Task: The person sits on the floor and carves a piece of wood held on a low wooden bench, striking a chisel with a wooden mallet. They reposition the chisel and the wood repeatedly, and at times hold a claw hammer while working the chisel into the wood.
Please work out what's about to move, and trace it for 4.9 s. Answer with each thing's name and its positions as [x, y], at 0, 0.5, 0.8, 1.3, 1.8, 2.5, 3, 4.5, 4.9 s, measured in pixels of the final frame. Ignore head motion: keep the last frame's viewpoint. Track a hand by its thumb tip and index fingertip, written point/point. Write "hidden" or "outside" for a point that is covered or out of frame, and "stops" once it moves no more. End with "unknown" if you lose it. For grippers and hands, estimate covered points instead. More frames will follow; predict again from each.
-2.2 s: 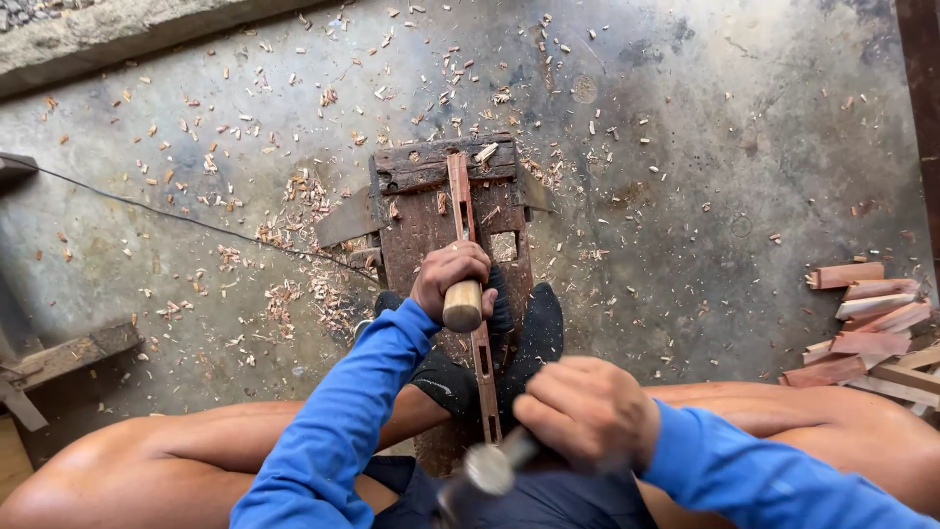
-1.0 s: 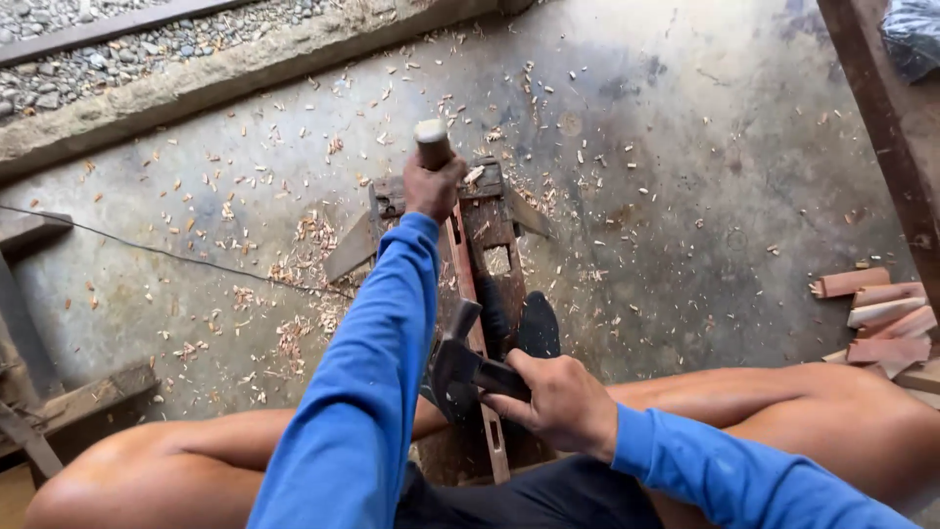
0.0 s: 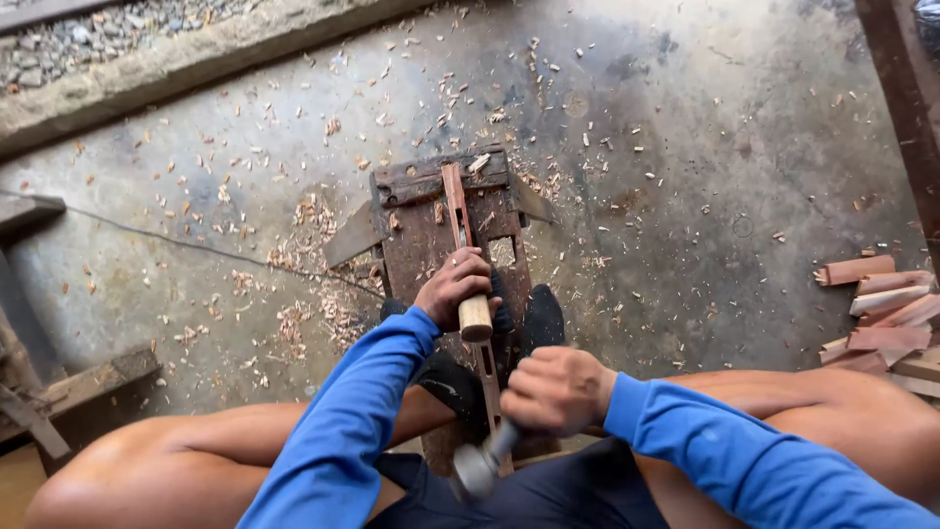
claw hammer: [499, 442] [501, 338] [521, 347] [628, 274] [502, 241] [672, 271] [682, 273] [679, 271] [653, 258]
chisel with pale wooden handle: [473, 303] [469, 290] [448, 171] [435, 193] [449, 250] [441, 115] [422, 128] [414, 110] [425, 101]
left hand: [500, 301]/[488, 287] [494, 295]/[483, 285] [480, 167]/[470, 170] [469, 181]/[459, 179] [484, 241]/[470, 231] [463, 102]/[457, 120] [450, 114]/[439, 117] [405, 77]/[415, 87] [436, 96]/[423, 87]
right hand: [523, 400]/[521, 388] [515, 360]/[529, 333] [516, 374]/[545, 351] [603, 292]/[613, 295] [503, 271]/[526, 255] [668, 291]/[652, 302] [678, 287]/[662, 301] [678, 281]/[661, 298] [651, 265]/[640, 287]

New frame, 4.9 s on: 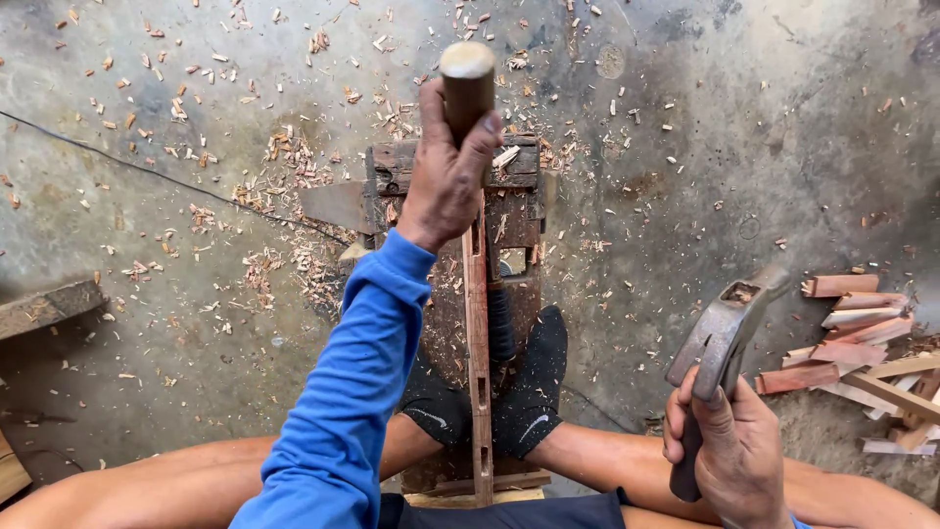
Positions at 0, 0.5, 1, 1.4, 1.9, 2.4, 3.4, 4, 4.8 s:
claw hammer: [711, 375] [701, 304] [559, 129] [566, 116] [566, 125] [618, 46] [703, 397] [689, 412] [599, 359]
chisel with pale wooden handle: [468, 112] [488, 145] [501, 150] [500, 143] [508, 210] [497, 134] [509, 204] [472, 244] [471, 220]
left hand: [488, 116]/[467, 85] [530, 147]/[499, 111] [524, 144]/[503, 113] [522, 146]/[500, 123] [534, 220]/[526, 195] [521, 132]/[497, 121] [540, 208]/[528, 185] [515, 244]/[500, 224] [516, 211]/[504, 198]
right hand: [711, 392]/[684, 395] [697, 342]/[689, 355] [548, 153]/[589, 169] [562, 129]/[603, 165] [552, 168]/[599, 185] outside/[610, 8] [691, 420]/[682, 424] [674, 431]/[664, 434] [576, 406]/[609, 377]

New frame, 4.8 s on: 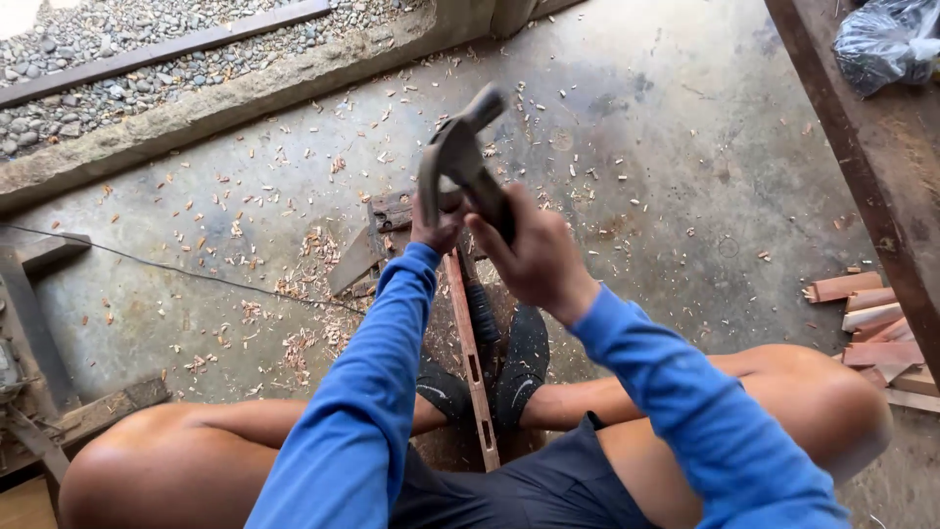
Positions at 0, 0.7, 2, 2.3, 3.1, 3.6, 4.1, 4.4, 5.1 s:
claw hammer: [482, 188] [500, 218] [586, 282] [585, 284] [589, 294] [600, 298] [587, 294] [577, 293] [587, 287]
chisel with pale wooden handle: [438, 209] [442, 221] [449, 224] [453, 220] [462, 270] [460, 292] [433, 265] [446, 253] [367, 217]
left hand: [467, 195]/[458, 190] [476, 226]/[461, 216] [476, 221]/[467, 214] [471, 224]/[467, 218] [483, 262]/[474, 257] [479, 300]/[474, 297] [460, 257]/[451, 250] [472, 253]/[465, 245] [387, 202]/[354, 206]
right hand: [475, 221]/[500, 211] [486, 255]/[509, 236] [582, 302]/[571, 305] [579, 309]/[565, 309] [582, 319]/[569, 322] [594, 319]/[578, 320] [582, 309]/[569, 320] [574, 311]/[561, 320] [583, 304]/[567, 316]

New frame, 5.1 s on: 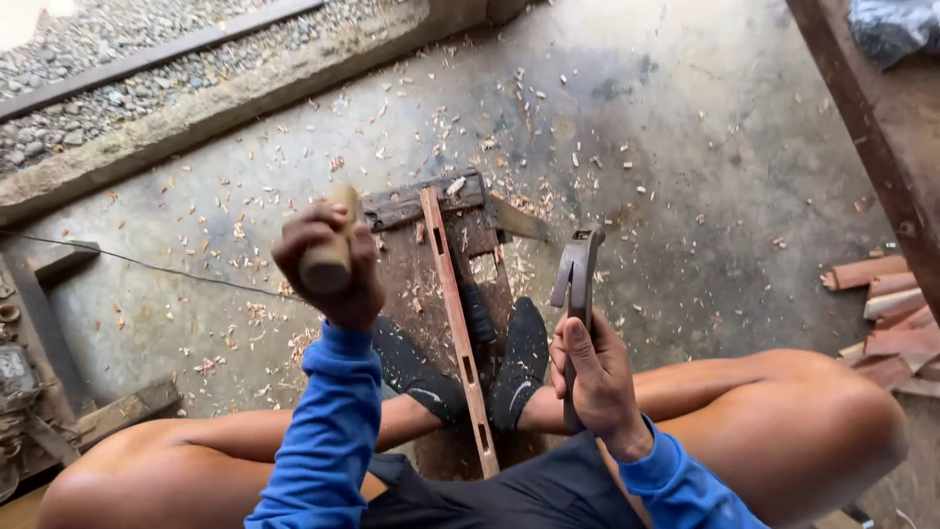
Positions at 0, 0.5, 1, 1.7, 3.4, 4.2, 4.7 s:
claw hammer: [579, 306] [562, 313] [560, 310] [580, 300] hidden [545, 304] [441, 235]
chisel with pale wooden handle: [335, 242] [418, 256] [366, 255] stops
wide chisel with black ribbed handle: [472, 294] [472, 294] [472, 294] [488, 283] [395, 243] [391, 237] [401, 239]
left hand: [360, 223]/[322, 230] [426, 265]/[396, 255] [467, 291]/[469, 253] [513, 320]/[516, 315] [433, 224]/[422, 223] [428, 227]/[421, 226] [435, 226]/[429, 224]

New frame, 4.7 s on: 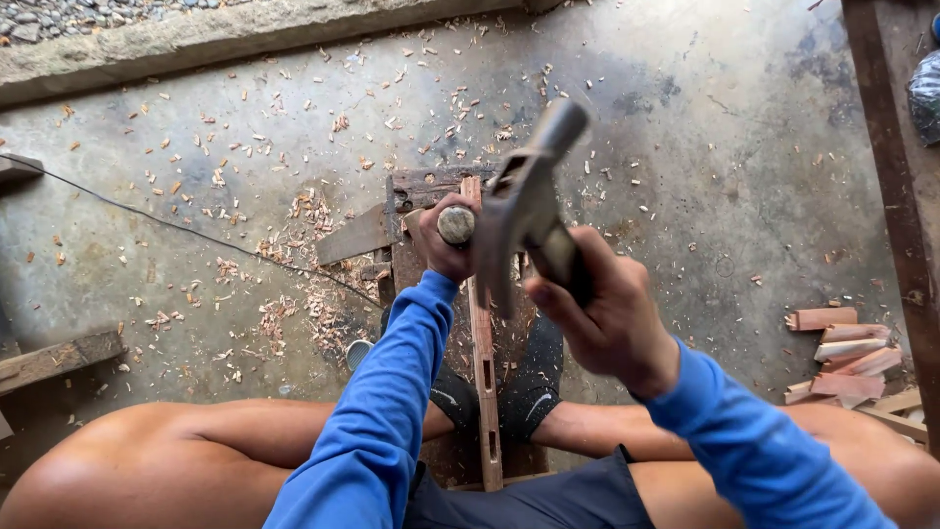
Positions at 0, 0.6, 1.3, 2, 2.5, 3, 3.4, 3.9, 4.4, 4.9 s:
claw hammer: [546, 242] [499, 238] [516, 220] [564, 248] [499, 236] [528, 260] [578, 288] [586, 250] [558, 281] [503, 249]
wide chisel with black ribbed handle: [458, 229] [460, 226] [460, 221] [460, 217] [454, 214] [448, 211] [443, 209] [448, 212] [454, 216] [469, 210]
left hand: [484, 217]/[477, 214] [491, 206]/[480, 195] [514, 218]/[499, 193] [488, 216]/[479, 213] [496, 220]/[485, 207] [505, 227]/[496, 205] [475, 211]/[469, 206] [478, 216]/[472, 212] [480, 215]/[472, 210] [495, 219]/[480, 200]
right hand: [536, 278]/[549, 258] [499, 264]/[531, 243] [524, 248]/[554, 232] [550, 282]/[567, 280] [505, 263]/[537, 243] [529, 285]/[561, 272] [566, 317]/[583, 311] [566, 278]/[573, 272] [522, 307]/[553, 274] [489, 279]/[523, 253]

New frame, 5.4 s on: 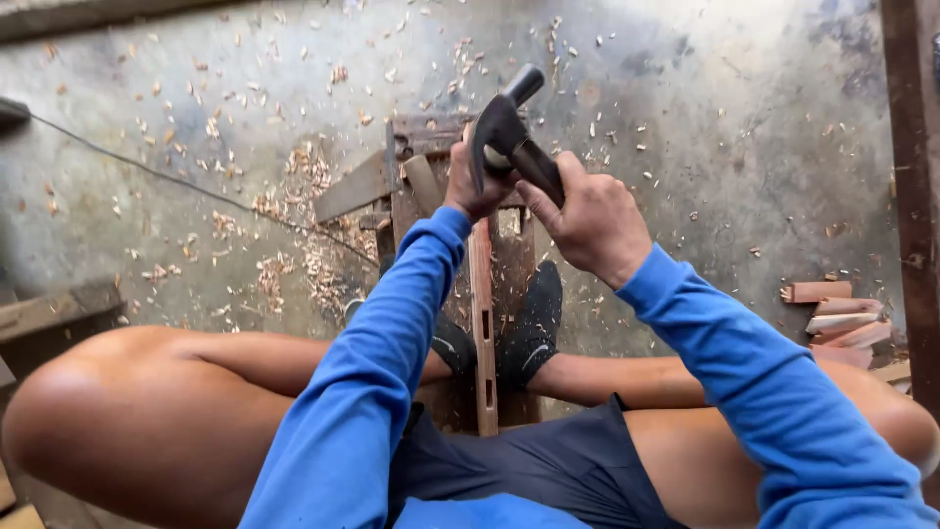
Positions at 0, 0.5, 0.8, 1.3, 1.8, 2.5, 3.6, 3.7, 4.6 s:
claw hammer: [529, 159] [708, 304] [689, 290] [679, 293] [661, 274] [643, 253] [647, 274] [648, 276] [639, 288]
chisel with pale wooden handle: [425, 188] [425, 188] [425, 188] [449, 194] [482, 62] [500, 58] [523, 74] [526, 90] [517, 270]
wide chisel with black ribbed handle: [492, 165] [549, 235] [517, 258] [509, 246] stops
left hand: [515, 155]/[504, 131] [567, 268]/[579, 258] [509, 280]/[536, 259] [433, 173]/[415, 162] [475, 85]/[461, 69] [507, 103]/[463, 80] [507, 97]/[472, 80] [513, 106]/[488, 91] [484, 265]/[493, 263]
right hand: [529, 186]/[560, 178] [693, 317]/[678, 323] [680, 306]/[665, 319] [675, 309]/[653, 316] [662, 290]/[637, 300] [644, 271]/[621, 280] [648, 290]/[623, 301] [650, 291]/[625, 301] [636, 305]/[616, 314]

